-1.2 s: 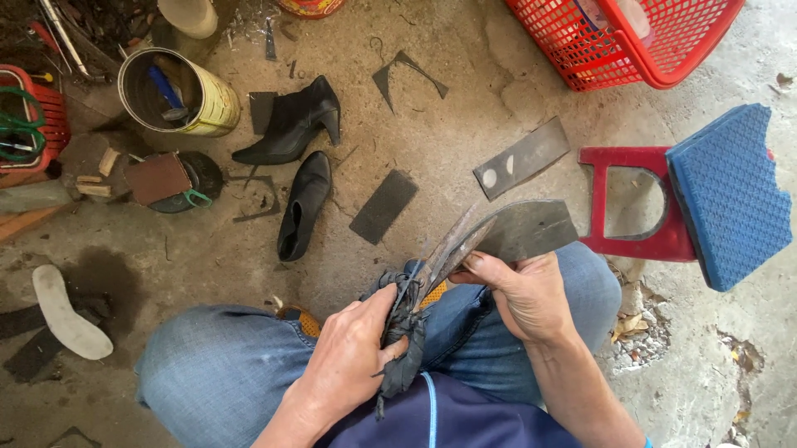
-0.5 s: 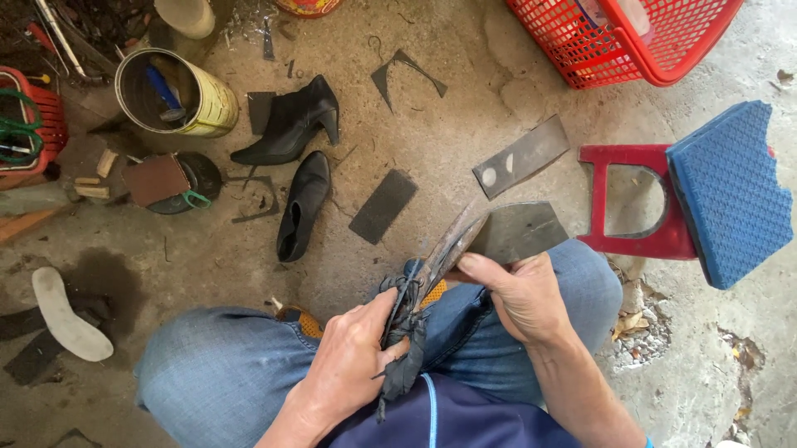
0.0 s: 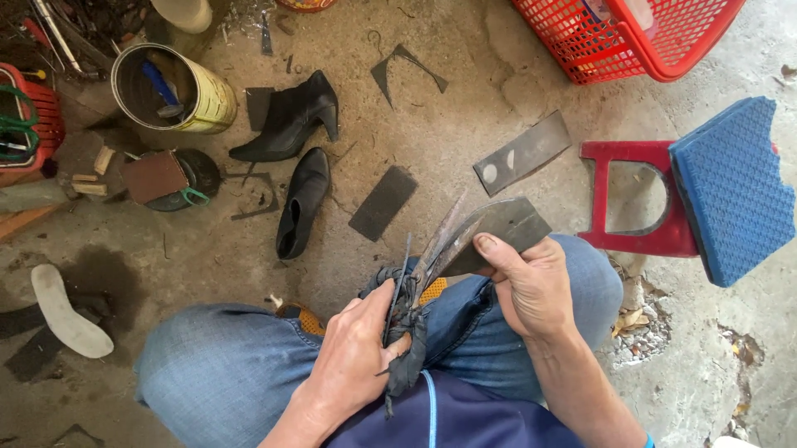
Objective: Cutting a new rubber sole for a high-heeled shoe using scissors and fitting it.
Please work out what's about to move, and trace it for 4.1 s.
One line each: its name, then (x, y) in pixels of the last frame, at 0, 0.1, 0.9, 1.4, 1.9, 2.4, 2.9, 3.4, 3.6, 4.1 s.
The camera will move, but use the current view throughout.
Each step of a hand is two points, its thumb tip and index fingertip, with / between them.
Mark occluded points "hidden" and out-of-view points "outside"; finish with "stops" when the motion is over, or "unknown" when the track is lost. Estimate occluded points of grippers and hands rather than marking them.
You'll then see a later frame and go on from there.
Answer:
black rubber sole piece: (496, 235) (496, 234) (494, 238) (486, 244) (478, 250) (478, 249) (482, 257) (479, 268) (480, 270) (477, 276)
left hand: (407, 339)/(395, 286) (406, 336)/(395, 288) (411, 334)/(400, 292) (413, 332)/(401, 281) (415, 333)/(403, 290) (410, 330)/(402, 294) (418, 333)/(409, 288) (423, 341)/(403, 275) (418, 341)/(400, 275) (412, 345)/(402, 287)
right hand: (481, 241)/(476, 228) (482, 240)/(477, 227) (474, 245)/(474, 236) (464, 252)/(462, 243) (456, 259)/(452, 249) (460, 254)/(459, 246) (469, 251)/(466, 238) (465, 257)/(461, 250) (461, 259)/(457, 248) (456, 267)/(455, 270)

